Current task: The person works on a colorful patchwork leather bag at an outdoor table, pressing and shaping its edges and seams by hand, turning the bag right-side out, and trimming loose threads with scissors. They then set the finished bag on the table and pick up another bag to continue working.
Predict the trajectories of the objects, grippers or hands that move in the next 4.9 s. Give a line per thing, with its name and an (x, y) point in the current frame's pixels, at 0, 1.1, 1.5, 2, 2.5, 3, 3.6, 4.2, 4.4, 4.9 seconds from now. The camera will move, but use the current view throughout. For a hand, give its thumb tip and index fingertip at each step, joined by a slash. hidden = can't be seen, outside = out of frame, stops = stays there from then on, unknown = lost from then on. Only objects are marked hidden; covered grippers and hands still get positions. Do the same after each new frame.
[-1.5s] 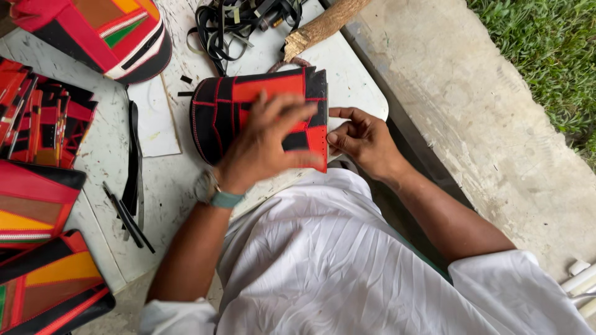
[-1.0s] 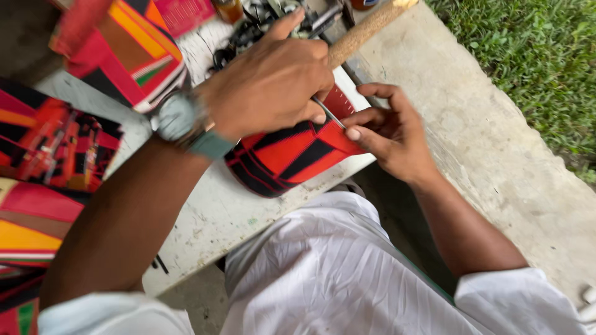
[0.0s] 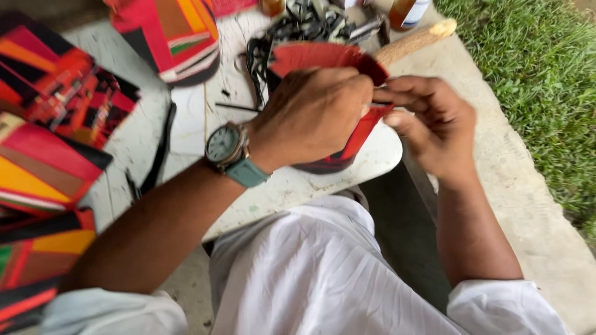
red and black patchwork leather bag: (331, 107) (304, 118) (311, 118) (290, 116) (267, 140) (293, 137) (295, 130) (294, 123) (293, 129) (295, 129)
left hand: (359, 104)/(349, 103) (276, 113)/(277, 105) (281, 100)/(283, 92) (283, 105)/(278, 66) (260, 118)/(251, 65) (280, 108)/(277, 72) (283, 96)/(283, 63) (288, 93)/(286, 58) (286, 100)/(283, 63) (292, 99)/(289, 62)
right hand: (388, 116)/(396, 89) (359, 114)/(381, 102) (383, 109)/(408, 98) (309, 191)/(318, 172) (293, 111)/(282, 76) (298, 107)/(304, 69) (300, 95)/(304, 61) (297, 88)/(304, 55) (306, 83)/(299, 64) (308, 80)/(305, 64)

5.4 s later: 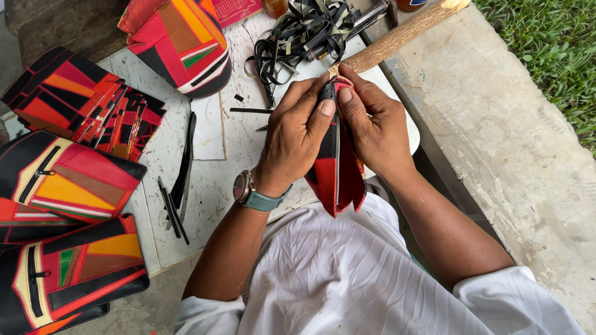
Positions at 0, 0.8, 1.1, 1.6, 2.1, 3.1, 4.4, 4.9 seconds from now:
red and black patchwork leather bag: (337, 146) (331, 152) (330, 151) (330, 154) (331, 150) (326, 126) (335, 140) (327, 132)
left hand: (329, 103)/(328, 75) (330, 139)/(309, 75) (323, 138)/(310, 76) (325, 140)/(312, 78) (324, 137)/(316, 82) (317, 139)/(301, 89) (340, 154)/(326, 102) (332, 158)/(321, 96)
right hand: (344, 93)/(340, 74) (341, 118)/(349, 76) (340, 116)/(350, 76) (343, 130)/(352, 78) (336, 131)/(353, 79) (342, 136)/(357, 89) (345, 137)/(362, 92) (345, 133)/(351, 93)

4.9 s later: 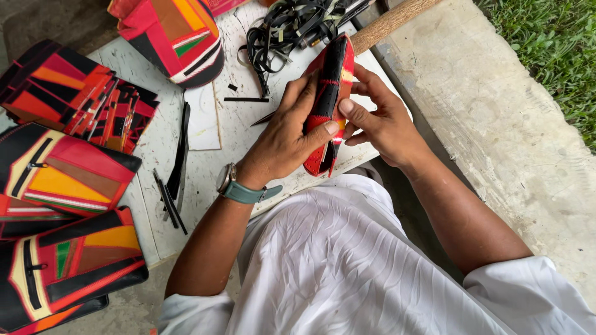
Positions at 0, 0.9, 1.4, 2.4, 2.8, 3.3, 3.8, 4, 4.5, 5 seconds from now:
left hand: (334, 127)/(321, 68) (336, 98)/(334, 83) (321, 110)/(314, 62) (328, 111)/(314, 70) (327, 132)/(312, 82) (330, 128)/(313, 82) (333, 124)/(316, 84) (333, 124)/(318, 85) (330, 147)/(313, 91) (332, 147)/(314, 91)
right hand: (345, 104)/(349, 67) (343, 88)/(343, 90) (346, 116)/(349, 65) (361, 124)/(362, 78) (345, 144)/(358, 75) (356, 128)/(356, 81) (346, 135)/(361, 76) (343, 139)/(357, 78) (347, 148)/(358, 85) (346, 146)/(354, 88)

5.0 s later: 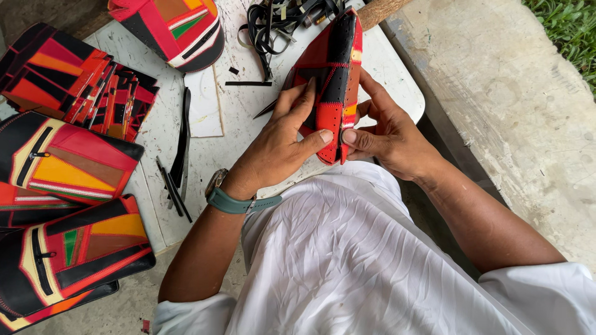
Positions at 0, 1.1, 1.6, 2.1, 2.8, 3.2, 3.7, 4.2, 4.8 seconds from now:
red and black patchwork leather bag: (330, 86) (331, 82) (331, 85) (328, 70) (329, 71) (330, 71) (330, 72) (329, 70) (335, 72)
left hand: (331, 137)/(312, 76) (335, 153)/(316, 77) (327, 129)/(319, 84) (327, 121)/(317, 69) (329, 119)/(322, 75) (329, 141)/(314, 73) (329, 142)/(316, 75) (326, 143)/(313, 73) (332, 151)/(324, 76)
right hand: (346, 135)/(356, 72) (343, 132)/(357, 69) (344, 134)/(356, 72) (351, 126)/(350, 54) (339, 124)/(346, 50) (344, 139)/(349, 55) (347, 138)/(351, 55) (347, 151)/(349, 53) (343, 148)/(357, 55)

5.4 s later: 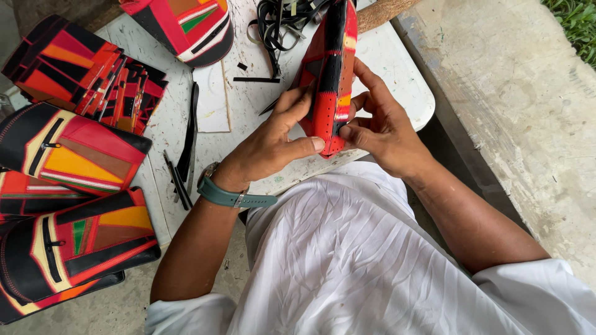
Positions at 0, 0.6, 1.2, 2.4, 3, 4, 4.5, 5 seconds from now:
red and black patchwork leather bag: (329, 76) (326, 89) (319, 90) (291, 89) (302, 78) (311, 34) (261, 11) (362, 52)
left hand: (322, 145)/(317, 85) (320, 123)/(319, 104) (329, 109)/(315, 109) (299, 120)/(280, 81) (326, 114)/(320, 71) (273, 15)/outside (269, 1)/outside (336, 54)/(315, 25)
right hand: (345, 135)/(355, 65) (338, 122)/(346, 85) (335, 80)/(344, 87) (325, 121)/(326, 77) (348, 113)/(350, 73) (307, 278)/(315, 280) (307, 223)/(323, 226) (429, 79)/outside

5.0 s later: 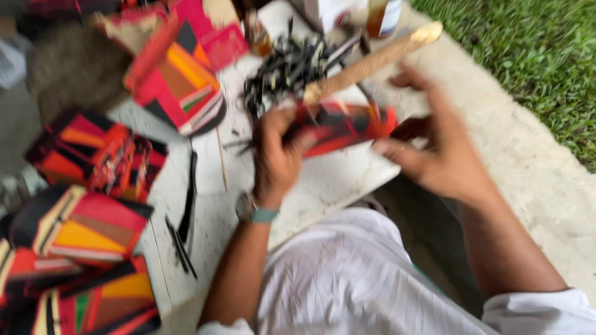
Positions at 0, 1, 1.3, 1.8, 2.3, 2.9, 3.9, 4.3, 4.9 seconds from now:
red and black patchwork leather bag: (331, 128) (341, 141) (345, 141) (343, 140) (347, 133) stops
left hand: (309, 132)/(291, 111) (371, 154)/(366, 119) (369, 156)/(365, 124) (378, 157)/(364, 121) (370, 155)/(371, 122) (372, 153)/(372, 121) (376, 148)/(376, 116) stops
right hand: (384, 149)/(409, 75) (393, 144)/(374, 129) (393, 148)/(374, 134) (384, 160)/(374, 140) (395, 150)/(379, 132) stops

